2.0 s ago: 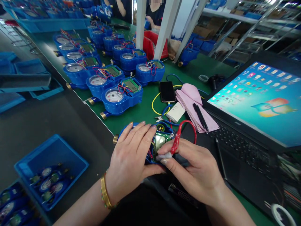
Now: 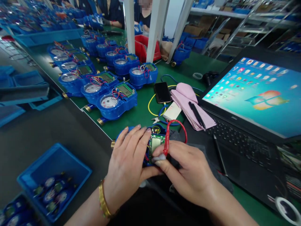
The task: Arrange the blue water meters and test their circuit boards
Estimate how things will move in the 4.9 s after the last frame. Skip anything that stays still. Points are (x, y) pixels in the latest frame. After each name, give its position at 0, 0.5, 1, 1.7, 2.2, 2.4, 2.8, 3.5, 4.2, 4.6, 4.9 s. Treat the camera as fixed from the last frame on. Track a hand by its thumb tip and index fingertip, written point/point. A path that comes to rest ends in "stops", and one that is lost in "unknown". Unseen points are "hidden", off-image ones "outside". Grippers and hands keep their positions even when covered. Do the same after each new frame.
blue water meter with exposed circuit board: (145, 146) (143, 145) (143, 145) (145, 144) (145, 145) (145, 147) (144, 146) (140, 150) (145, 147) stops
red test cable with grey probe connector: (166, 148) (168, 148) (166, 150) (160, 151) (163, 146) (163, 144) (164, 141) (168, 146) (171, 142) (172, 144) (171, 144)
left hand: (163, 164)/(152, 134) (167, 169)/(152, 133) (166, 165)/(152, 133) (160, 161)/(152, 134) (163, 163)/(152, 134) (162, 164)/(151, 134) (163, 167)/(151, 134) (161, 168)/(150, 136) (163, 162)/(154, 134) (162, 164)/(154, 134) (162, 167)/(154, 134)
right hand: (159, 158)/(155, 158) (159, 157)/(155, 158) (159, 160)/(154, 161) (157, 162)/(154, 165) (157, 157)/(154, 158) (158, 157)/(155, 159) (159, 154)/(157, 155) (158, 158)/(156, 155) (161, 152)/(159, 147) (162, 155)/(158, 150) (162, 156)/(158, 151)

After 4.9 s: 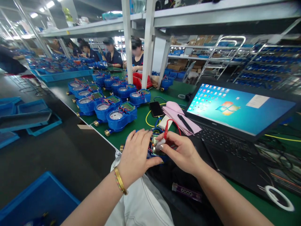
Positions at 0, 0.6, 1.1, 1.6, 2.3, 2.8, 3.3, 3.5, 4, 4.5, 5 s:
blue water meter with exposed circuit board: (147, 145) (150, 138) (148, 141) (148, 141) (147, 143) (147, 143) (147, 143) (147, 143) (149, 143) stops
red test cable with grey probe connector: (165, 136) (171, 132) (170, 132) (170, 133) (166, 139) (165, 140) (165, 140) (164, 142) (161, 142) stops
left hand: (162, 161)/(154, 134) (165, 155)/(143, 122) (143, 143)/(140, 129) (126, 125)/(130, 126) (163, 158)/(153, 133) (163, 158)/(153, 134) (163, 158)/(153, 134) (163, 158)/(153, 134) (159, 158)/(152, 134) stops
right hand: (160, 145)/(157, 143) (166, 140)/(164, 139) (164, 140)/(163, 140) (165, 141)/(163, 141) (161, 146)/(159, 146) (160, 146)/(158, 146) (160, 147)/(158, 148) (161, 147)/(158, 149) stops

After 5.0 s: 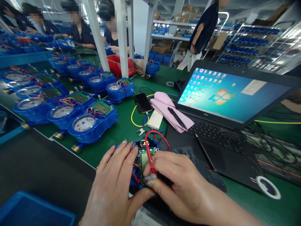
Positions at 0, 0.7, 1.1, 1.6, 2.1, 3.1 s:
red test cable with grey probe connector: (153, 168) (154, 166) (154, 165) (153, 165) (151, 166) (174, 116)
right hand: (150, 179)/(148, 185) (150, 178)/(149, 184) (150, 179)/(150, 183) (151, 177)/(149, 184) (152, 179)/(148, 184) (172, 130)/(167, 128)

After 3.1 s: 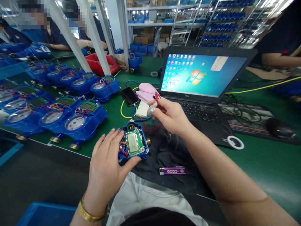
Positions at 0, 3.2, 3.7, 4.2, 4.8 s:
blue water meter with exposed circuit board: (125, 144) outside hidden hidden hidden
blue water meter with exposed circuit board: (85, 121) hidden (80, 126) (85, 121) (123, 151)
red test cable with grey probe connector: (155, 102) (157, 128) stops
purple lighter: (172, 170) (172, 170) (172, 170) (172, 170) (181, 165)
right hand: (151, 113)/(149, 113) outside unknown

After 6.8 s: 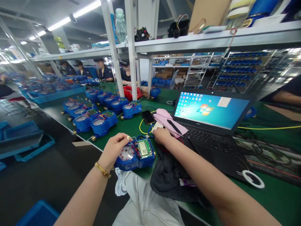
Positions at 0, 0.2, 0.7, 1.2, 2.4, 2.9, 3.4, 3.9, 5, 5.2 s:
red test cable with grey probe connector: (170, 144) (170, 144) (170, 144) (170, 144) (170, 144) (170, 144) (170, 143) (170, 141) (170, 129) (170, 132)
blue-handled wire cutters: (150, 132) (152, 131) (168, 113) (160, 142) (144, 152) (172, 145) (146, 135) (139, 132) stops
left hand: (132, 137)/(132, 141) (132, 139)/(132, 142) (133, 139)/(133, 144) (133, 142)/(134, 144) (134, 143)/(133, 148) (133, 142)/(132, 144) (134, 140)/(131, 139) (133, 139)/(132, 139) (154, 139)/(158, 144) (166, 138)/(167, 146)
right hand: (152, 137)/(154, 135) (153, 133)/(153, 131) (179, 114)/(166, 117) (167, 137)/(163, 146) (144, 150)/(143, 157) (172, 149)/(175, 153) (149, 142)/(147, 139) (171, 133)/(170, 133) (173, 129)/(172, 128) (173, 133)/(175, 132)

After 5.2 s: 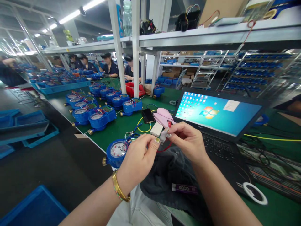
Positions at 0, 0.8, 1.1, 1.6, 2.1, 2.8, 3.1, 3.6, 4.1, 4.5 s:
red test cable with grey probe connector: (166, 132) (159, 134) (171, 148) (175, 152) (181, 165) (185, 171) (184, 171) (184, 170) (178, 168) (181, 169)
purple lighter: (184, 188) (184, 188) (184, 188) (181, 185) (197, 174) (194, 179) (193, 180) (194, 181) (196, 173) (199, 177)
left hand: (159, 139)/(160, 147) (141, 158)/(137, 136) (158, 158)/(168, 148) (172, 158)/(177, 161) (175, 167)/(177, 168) (177, 171)/(177, 177) (177, 172)/(177, 178) (177, 172)/(176, 177) (173, 171)/(172, 175) (175, 173)/(174, 176)
right hand: (167, 134)/(169, 134) (160, 138)/(159, 133) (168, 154)/(161, 151) (183, 189)/(179, 184) (191, 172)/(189, 171) (187, 177)/(188, 179) (187, 177)/(188, 180) (187, 178)/(188, 181) (186, 170)/(188, 171) (189, 171)/(187, 172)

